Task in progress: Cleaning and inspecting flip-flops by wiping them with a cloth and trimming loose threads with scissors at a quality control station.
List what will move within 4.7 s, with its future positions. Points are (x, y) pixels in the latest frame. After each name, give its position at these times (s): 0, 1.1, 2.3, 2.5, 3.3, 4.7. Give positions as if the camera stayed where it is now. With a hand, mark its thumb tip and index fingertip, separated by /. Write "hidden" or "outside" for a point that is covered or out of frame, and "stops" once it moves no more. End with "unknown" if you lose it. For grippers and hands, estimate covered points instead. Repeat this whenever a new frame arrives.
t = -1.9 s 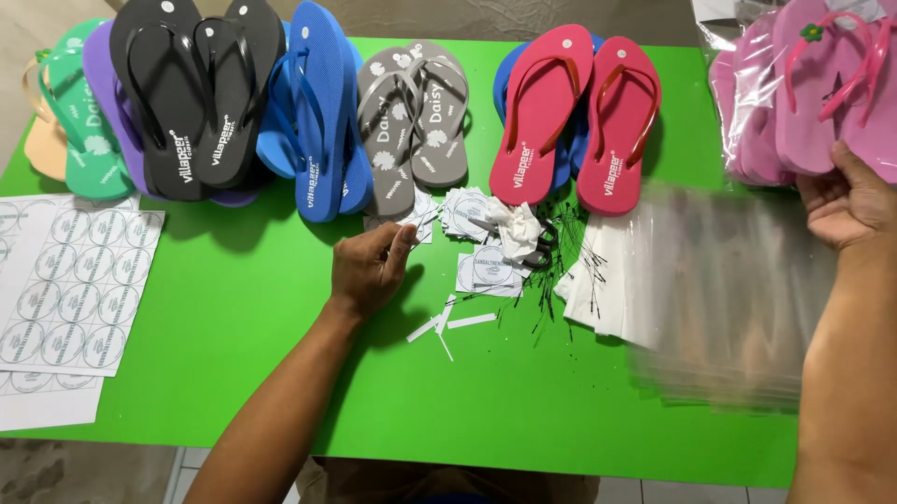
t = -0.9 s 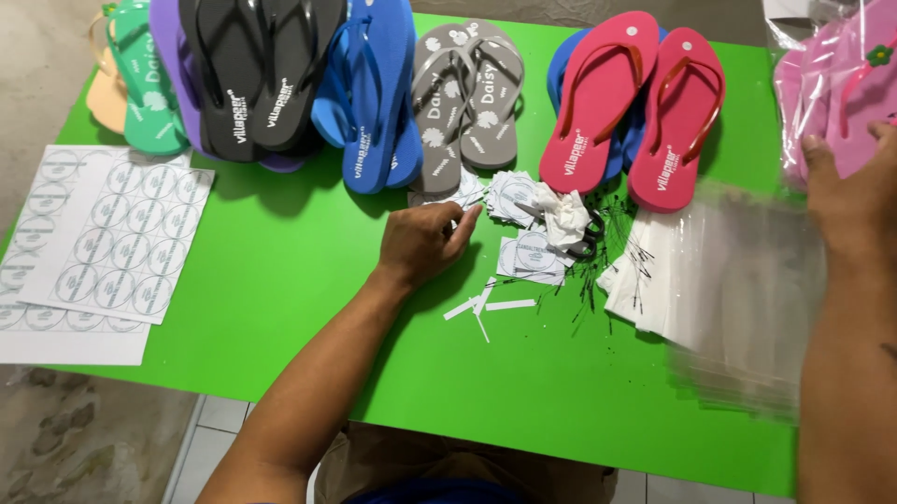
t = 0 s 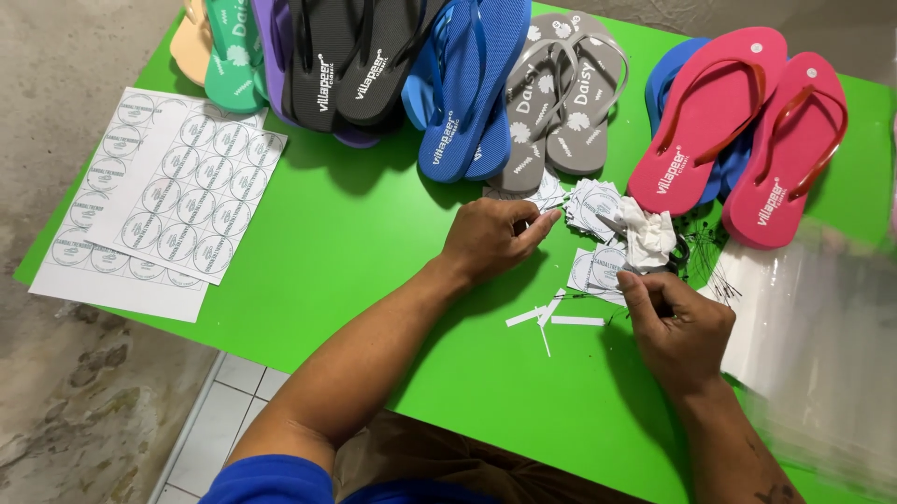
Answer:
red flip-flop: (706, 120) (706, 120) (716, 115) (713, 82) (583, 277) (574, 295)
left hand: (553, 211)/(536, 233) (551, 205)/(522, 237) (701, 149)/(664, 146) (702, 119)/(672, 136) (570, 204)/(580, 208) (596, 242)/(592, 233)
right hand: (624, 274)/(624, 294) (616, 280)/(614, 299) (613, 286)/(612, 307) (617, 283)/(614, 307) (584, 300)/(591, 265) (660, 293)/(607, 272)

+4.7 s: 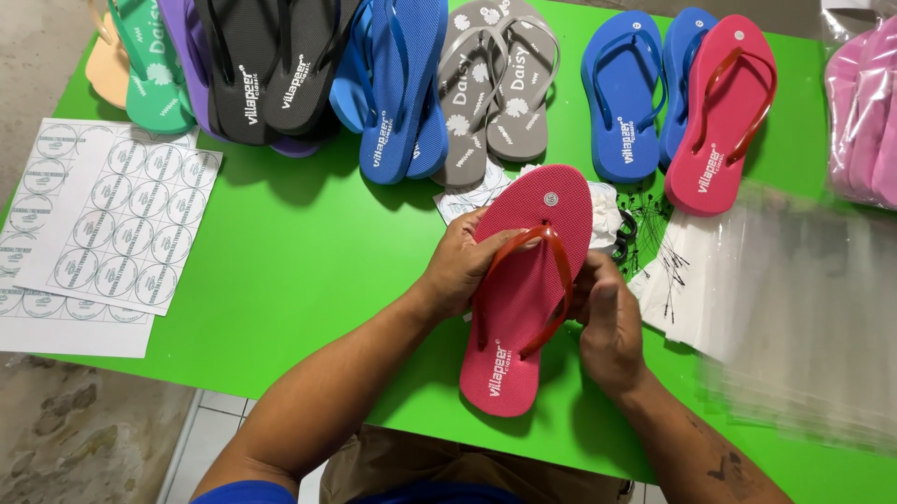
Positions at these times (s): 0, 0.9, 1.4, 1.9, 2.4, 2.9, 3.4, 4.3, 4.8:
red flip-flop: (526, 288) (538, 315) (503, 274) (514, 274) (522, 277) (538, 289) (534, 319) (525, 303) (500, 283)
left hand: (538, 233)/(534, 224) (561, 258)/(557, 251) (494, 189)/(496, 207) (504, 210)/(499, 170) (521, 232)/(505, 170) (510, 214)/(524, 207) (533, 223)/(551, 223) (543, 263)/(573, 246) (525, 259)/(536, 266)
right hand: (602, 279)/(555, 261) (586, 253)/(571, 276) (673, 240)/(632, 246) (567, 273)/(571, 254) (564, 278)/(571, 267) (611, 288)/(619, 253) (588, 263)/(602, 246) (595, 254)/(603, 246) (611, 249)/(597, 237)

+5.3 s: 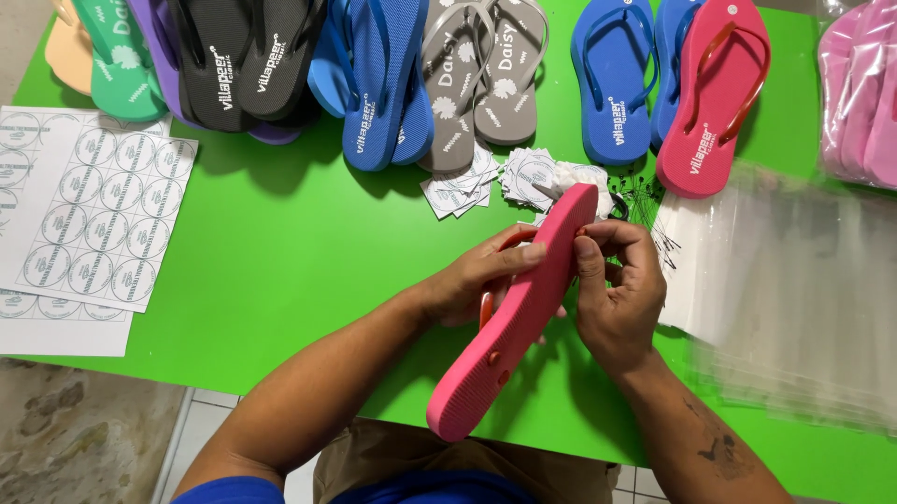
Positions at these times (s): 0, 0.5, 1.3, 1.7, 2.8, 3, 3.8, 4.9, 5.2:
red flip-flop: (517, 308) (479, 252) (469, 253) (476, 247) (544, 306) (543, 308) (510, 290) (483, 162) (508, 173)
black-handled scissors: (614, 209) (614, 209) (604, 231) (603, 229) (644, 208) (648, 213) (681, 209) (592, 250) (629, 250)
left hand: (547, 247)/(566, 243) (471, 199)/(530, 194) (456, 176)/(539, 202) (468, 181)/(524, 190) (561, 298)/(557, 191) (563, 297)/(559, 195) (508, 230)/(533, 250) (531, 224)/(502, 199) (515, 220)/(515, 207)
right hand: (586, 237)/(593, 231) (656, 209)/(662, 206) (601, 235)/(619, 217) (598, 234)/(620, 210) (606, 235)/(645, 214) (605, 239)/(645, 215) (635, 218)/(667, 214) (548, 256)/(591, 231) (595, 274)/(578, 233)

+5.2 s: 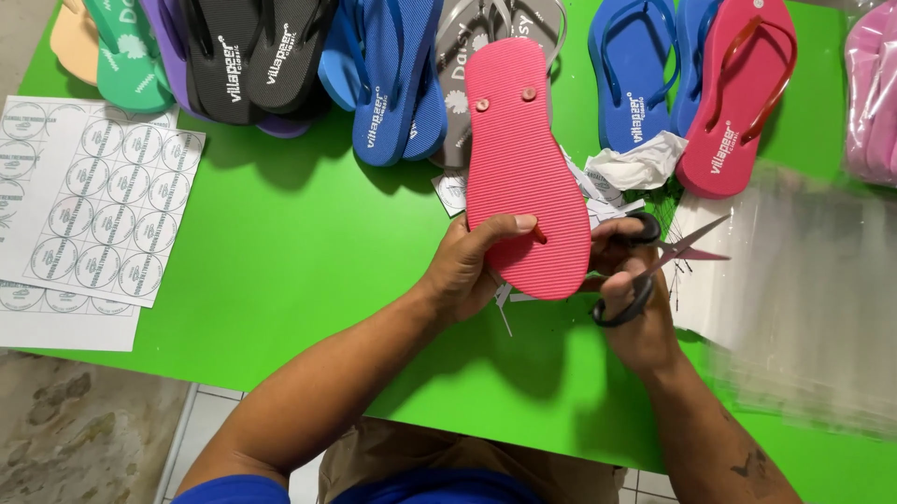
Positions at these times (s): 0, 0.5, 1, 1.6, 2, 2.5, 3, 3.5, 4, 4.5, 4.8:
red flip-flop: (523, 171) (544, 188) (557, 180) (550, 147) (564, 156) (566, 160) (564, 158) (541, 175) (541, 177) (537, 177) (540, 159)
black-handled scissors: (659, 258) (615, 264) (610, 286) (580, 284) (573, 291) (574, 298) (577, 299) (589, 295) (583, 296) (585, 291) (599, 278)
left hand: (529, 220)/(529, 205) (515, 243)/(528, 222) (518, 253)/(533, 237) (510, 260)/(531, 211) (517, 268)/(537, 225) (518, 271)/(540, 226) (517, 269)/(537, 225) (525, 246)/(537, 215) (524, 226)/(533, 219) (531, 226)/(536, 219) (531, 242)/(535, 221)
right hand: (612, 276)/(593, 234) (577, 288)/(598, 273) (582, 325)/(633, 296) (575, 325)/(636, 295) (563, 330)/(630, 304) (556, 341)/(621, 317) (562, 337)/(624, 320) (578, 335)/(594, 335) (570, 331)/(601, 339) (569, 329)/(619, 320) (574, 309)/(587, 302)

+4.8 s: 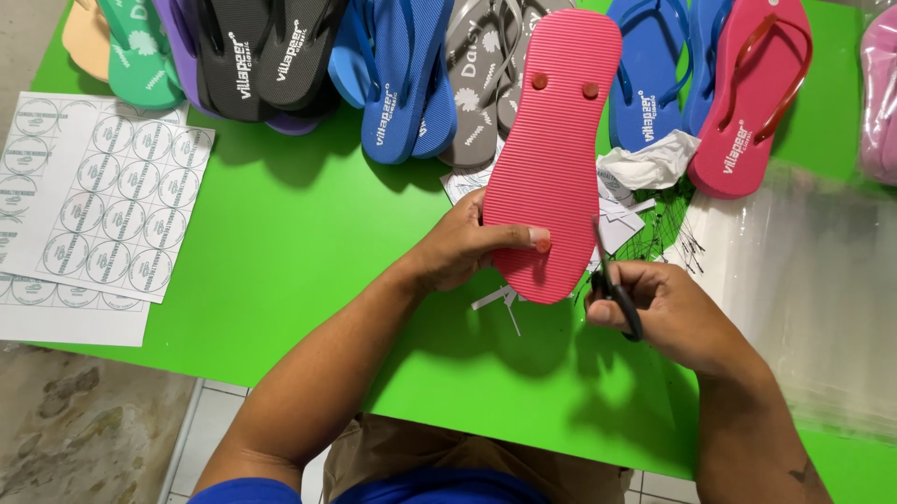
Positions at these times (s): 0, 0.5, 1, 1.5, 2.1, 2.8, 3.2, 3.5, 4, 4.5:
red flip-flop: (551, 157) (581, 287) (563, 261) (544, 248) (546, 264) (526, 266) (526, 262) (527, 266) (544, 271) (517, 243)
black-handled scissors: (608, 277) (706, 225) (671, 248) (645, 262) (669, 263) (669, 233) (656, 229) (648, 233) stops
left hand: (541, 241)/(544, 219) (536, 218)/(538, 195) (500, 187)/(496, 132) (523, 191)/(539, 178) (515, 213)/(528, 216) (498, 180)/(515, 190) (477, 162)/(490, 176) (484, 164)/(499, 185) (527, 192)/(526, 230) (501, 173)/(506, 192)
right hand: (583, 308)/(596, 301) (706, 244)/(668, 240) (600, 269)/(622, 226) (574, 279)/(608, 234) (585, 272)/(610, 236) (624, 242)/(654, 261) (614, 239)/(673, 282) (625, 247)/(676, 255) (574, 266)/(596, 221) (704, 205)/(689, 137)

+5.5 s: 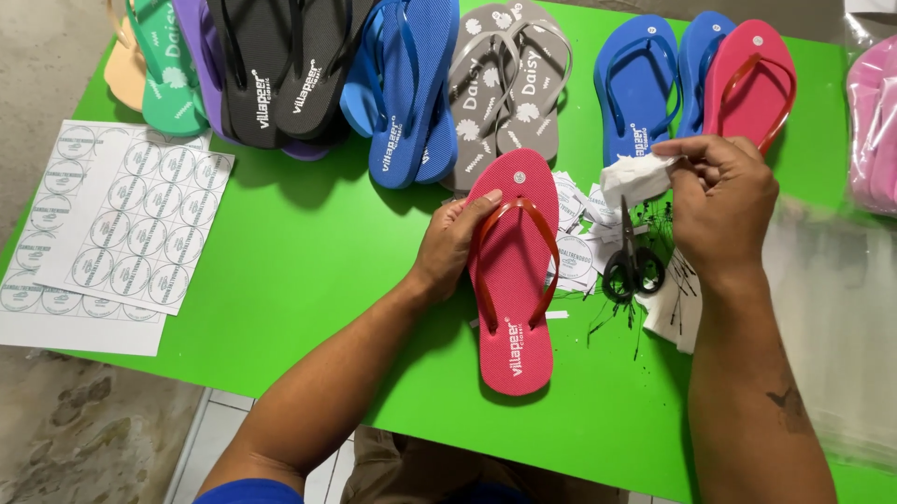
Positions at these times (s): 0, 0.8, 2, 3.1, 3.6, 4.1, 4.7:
red flip-flop: (513, 272) (506, 273) (487, 251) (480, 242) (477, 235) (491, 248) (505, 253)
crumpled white cloth: (638, 178) (555, 207) (539, 249) (530, 266) (517, 270) (543, 251) (584, 202)
left hand: (496, 194)/(508, 216) (500, 190)/(495, 228) (462, 177)/(519, 218) (469, 169)/(518, 210) (477, 174)/(516, 203) (471, 173)/(515, 211) (487, 190)/(527, 229)
right hand: (678, 162)/(663, 144) (533, 215)/(551, 214) (535, 212)/(513, 224) (525, 220)/(503, 250) (512, 251)/(487, 250) (535, 223)/(519, 235) (578, 190)/(575, 176)

